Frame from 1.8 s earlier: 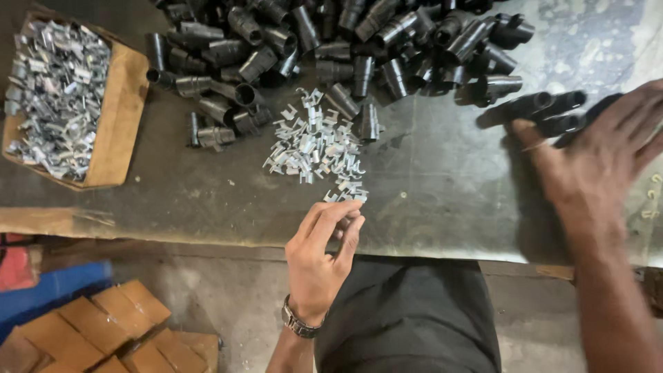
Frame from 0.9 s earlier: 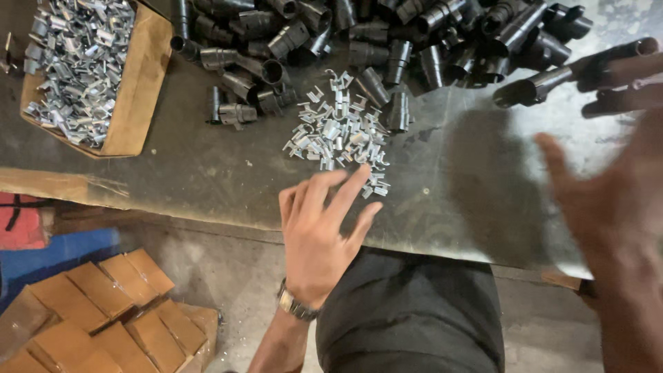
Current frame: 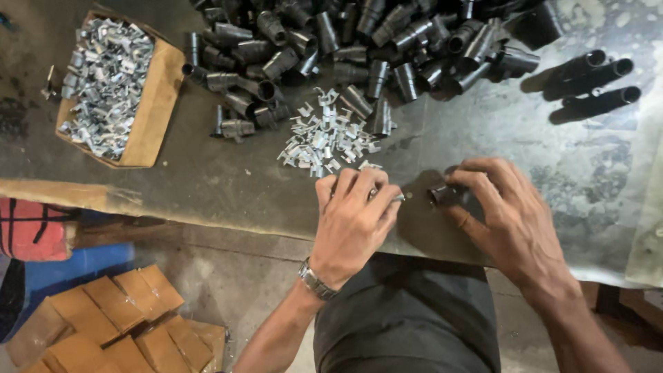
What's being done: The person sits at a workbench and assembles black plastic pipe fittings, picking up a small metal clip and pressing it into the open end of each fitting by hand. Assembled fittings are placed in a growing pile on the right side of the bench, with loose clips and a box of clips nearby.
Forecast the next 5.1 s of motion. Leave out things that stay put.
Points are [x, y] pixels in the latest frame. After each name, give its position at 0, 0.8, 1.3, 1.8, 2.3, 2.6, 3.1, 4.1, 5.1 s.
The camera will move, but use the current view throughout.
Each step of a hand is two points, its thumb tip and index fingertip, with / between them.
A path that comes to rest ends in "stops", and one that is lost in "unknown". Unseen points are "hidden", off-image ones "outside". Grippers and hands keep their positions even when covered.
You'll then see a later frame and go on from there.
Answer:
black plastic pipe fitting: [449, 194] [454, 189] [472, 202] [452, 223] [447, 230] [443, 205] [636, 167] [613, 107] [613, 107]
black plastic pipe fitting: [518, 60] [518, 60] [518, 60] [518, 60] [518, 60] [518, 60] [518, 60] [438, 170] [419, 181]
small metal clip: [398, 197] [431, 192] [433, 205] [441, 219] [467, 230] [459, 179] hidden hidden hidden
small metal clip: hidden hidden hidden hidden hidden hidden [358, 129] [364, 140] [395, 147]
left hand: [394, 205]/[395, 191] [426, 212]/[423, 184] [433, 213]/[430, 202] [441, 231]/[439, 207] [463, 239]/[467, 218] [461, 188]/[462, 161] [368, 144]/[360, 118] [367, 149]/[369, 125] [392, 157]/[390, 130]
right hand: [455, 212]/[456, 178] [473, 200]/[492, 163] [480, 204]/[497, 178] [460, 228]/[476, 204] [468, 241]/[486, 214] [461, 191]/[480, 167] [592, 150]/[617, 141] [427, 154]/[441, 118] [410, 172]/[420, 140]

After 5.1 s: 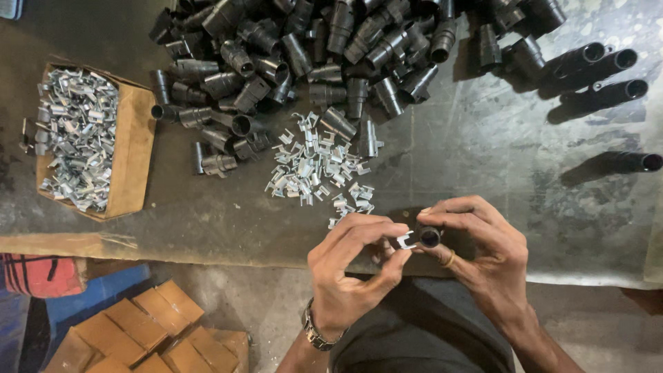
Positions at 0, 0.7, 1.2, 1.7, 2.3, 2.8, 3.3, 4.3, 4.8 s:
black plastic pipe fitting: [430, 236] [440, 235] [542, 229] stops
black plastic pipe fitting: hidden hidden hidden hidden [479, 207] [437, 252] [398, 273] [514, 254] [531, 251]
small metal clip: [405, 241] [437, 234] hidden hidden hidden hidden hidden hidden hidden
small metal clip: hidden hidden hidden hidden [328, 222] [334, 217] [375, 291] hidden hidden
left hand: [403, 248]/[398, 228] [435, 269]/[420, 221] [369, 236]/[359, 210] [361, 255]/[358, 249] [330, 221]/[327, 212] [342, 220]/[340, 197] [378, 294]/[367, 274] [370, 272]/[361, 247] [362, 260]/[372, 235]
right hand: [422, 248]/[428, 217] [434, 247]/[448, 221] [517, 218]/[570, 195] [504, 103]/[514, 73] [452, 226]/[477, 192] [434, 276]/[413, 239] [394, 287]/[407, 262] [492, 258]/[525, 246] [473, 256]/[504, 236]

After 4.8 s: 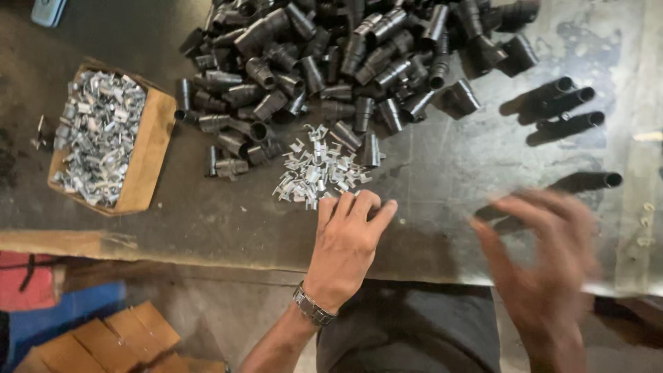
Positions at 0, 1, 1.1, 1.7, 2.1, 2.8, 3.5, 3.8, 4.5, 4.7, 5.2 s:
black plastic pipe fitting: [530, 228] [571, 219] stops
black plastic pipe fitting: hidden hidden hidden hidden hidden [501, 289] [438, 261] [434, 262] [442, 256] [442, 255] [465, 247]
small metal clip: hidden [383, 228] [385, 229] [380, 246] [392, 243] [423, 270] [425, 259] [427, 256] [438, 251] [440, 250] hidden
left hand: [380, 229]/[391, 203] [390, 237]/[383, 215] [389, 240]/[382, 218] [387, 253]/[376, 233] [397, 254]/[390, 233] [429, 278]/[415, 257] [432, 270]/[418, 248] [435, 266]/[419, 246] [445, 260]/[432, 240] [444, 258]/[434, 240] [443, 258]/[435, 218]
right hand: [479, 220]/[505, 196] [437, 236]/[439, 217] [443, 273]/[447, 255] [423, 264]/[421, 247] [442, 290]/[442, 271] [464, 279]/[494, 259] [432, 262]/[442, 234] [431, 260]/[442, 236] [445, 255]/[450, 231] [450, 253]/[451, 232] [454, 251]/[472, 228]

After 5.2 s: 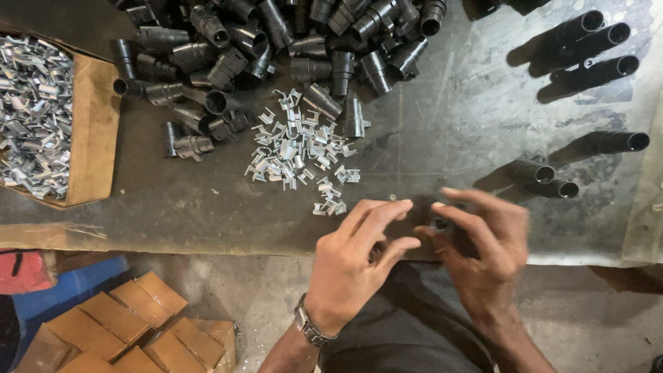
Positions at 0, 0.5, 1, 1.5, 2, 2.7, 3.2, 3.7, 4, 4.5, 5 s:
black plastic pipe fitting: [442, 222] [509, 193] [509, 193] [509, 193] [509, 193] [509, 193] [509, 193] [509, 193] [509, 193] [509, 193] [624, 221]
black plastic pipe fitting: hidden hidden [408, 135] [410, 202] [405, 214] [397, 211] [395, 215] [452, 168] [466, 165] stops
small metal clip: hidden hidden [340, 199] [346, 224] [352, 209] [378, 210] [391, 214] hidden hidden hidden hidden
left hand: [413, 242]/[404, 202] [350, 212]/[341, 182] [338, 212]/[333, 205] [362, 225]/[353, 212] [373, 216]/[357, 201] [387, 222]/[375, 199] [396, 232]/[387, 193] [341, 203]/[331, 181] [355, 197]/[350, 176] [365, 204]/[364, 187] [362, 210]/[361, 198]
right hand: [429, 231]/[446, 207] [458, 217]/[501, 194] [406, 169]/[383, 124] [394, 230]/[402, 200] [398, 225]/[410, 197] [407, 222]/[407, 197] [404, 223]/[407, 198] [436, 181]/[453, 149] [442, 185]/[461, 136] [566, 279]/[642, 244] [592, 233]/[654, 216]

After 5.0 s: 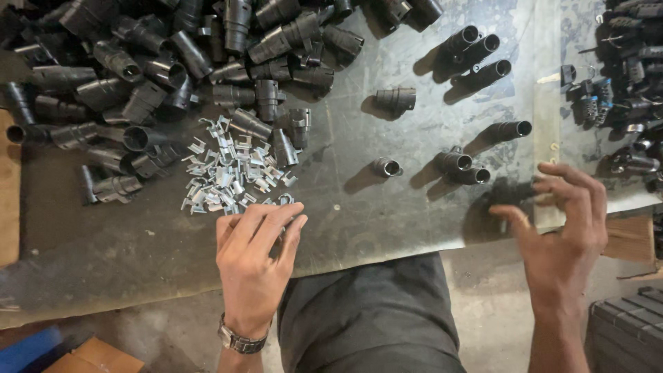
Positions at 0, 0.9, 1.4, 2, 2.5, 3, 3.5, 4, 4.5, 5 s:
black plastic pipe fitting: [515, 193] hidden hidden [515, 179] stops
black plastic pipe fitting: [396, 98] [396, 98] [475, 139] [370, 241] [369, 241] [411, 210] hidden hidden hidden hidden
black plastic pipe fitting: [299, 127] [299, 127] [299, 127] [299, 127] [299, 127] [299, 127] [299, 127] [368, 175] [353, 224] [345, 223]
small metal clip: hidden hidden hidden [343, 249] [363, 249] [413, 211] hidden hidden hidden hidden
small metal clip: hidden hidden hidden hidden hidden hidden [295, 218] [287, 227] [331, 238] [341, 227]
left hand: [302, 220]/[298, 209] [289, 217]/[280, 198] [287, 218]/[279, 186] [345, 259]/[327, 243] [371, 262]/[361, 240] [314, 217]/[301, 189] [306, 218]/[301, 206] [298, 235]/[282, 214] [335, 247]/[321, 228] [349, 249]/[327, 211]
right hand: [495, 207]/[532, 185] [461, 159]/[477, 127] [449, 158]/[452, 141] [368, 252]/[370, 220] [373, 246]/[377, 225] [399, 218]/[420, 195] [365, 184]/[340, 154] [355, 199]/[334, 165] [355, 238]/[345, 206] [354, 235]/[344, 203]

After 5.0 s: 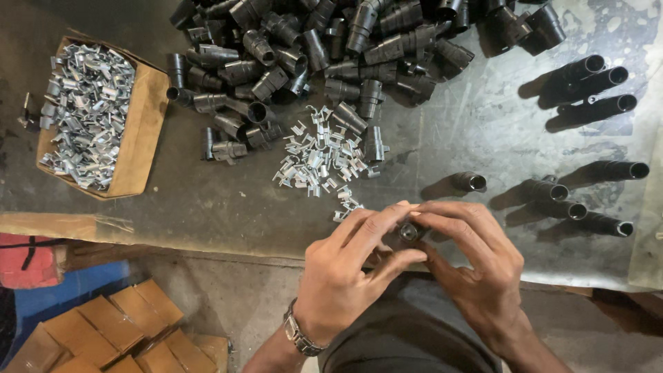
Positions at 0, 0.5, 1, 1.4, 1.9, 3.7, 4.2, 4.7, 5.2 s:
black plastic pipe fitting: [609, 108] [609, 108] [609, 108] [609, 108] [631, 90] hidden hidden hidden hidden
black plastic pipe fitting: [621, 171] [621, 171] [621, 171] [618, 168] [656, 123] hidden hidden hidden hidden
black plastic pipe fitting: [546, 191] [546, 191] [546, 191] [591, 173] [634, 127] hidden hidden hidden hidden
black plastic pipe fitting: [565, 209] [565, 209] [565, 209] [608, 192] [650, 148] hidden hidden hidden hidden
black plastic pipe fitting: [608, 225] [608, 225] [625, 236] [607, 226] [648, 185] hidden hidden hidden hidden
black plastic pipe fitting: [469, 182] [469, 182] [495, 188] [554, 154] [601, 121] hidden hidden hidden hidden
black plastic pipe fitting: hidden [485, 227] [503, 232] [573, 187] [617, 153] hidden hidden hidden hidden
black plastic pipe fitting: [408, 231] [434, 210] [474, 215] [535, 168] [569, 136] hidden hidden hidden hidden
left hand: [415, 254]/[404, 212] [445, 230]/[432, 186] [493, 239]/[467, 175] [544, 200]/[510, 161] [544, 158]/[544, 100] unknown
right hand: [419, 244]/[419, 209] [518, 267]/outside [510, 261]/[660, 201] [527, 218]/outside [547, 162]/outside unknown

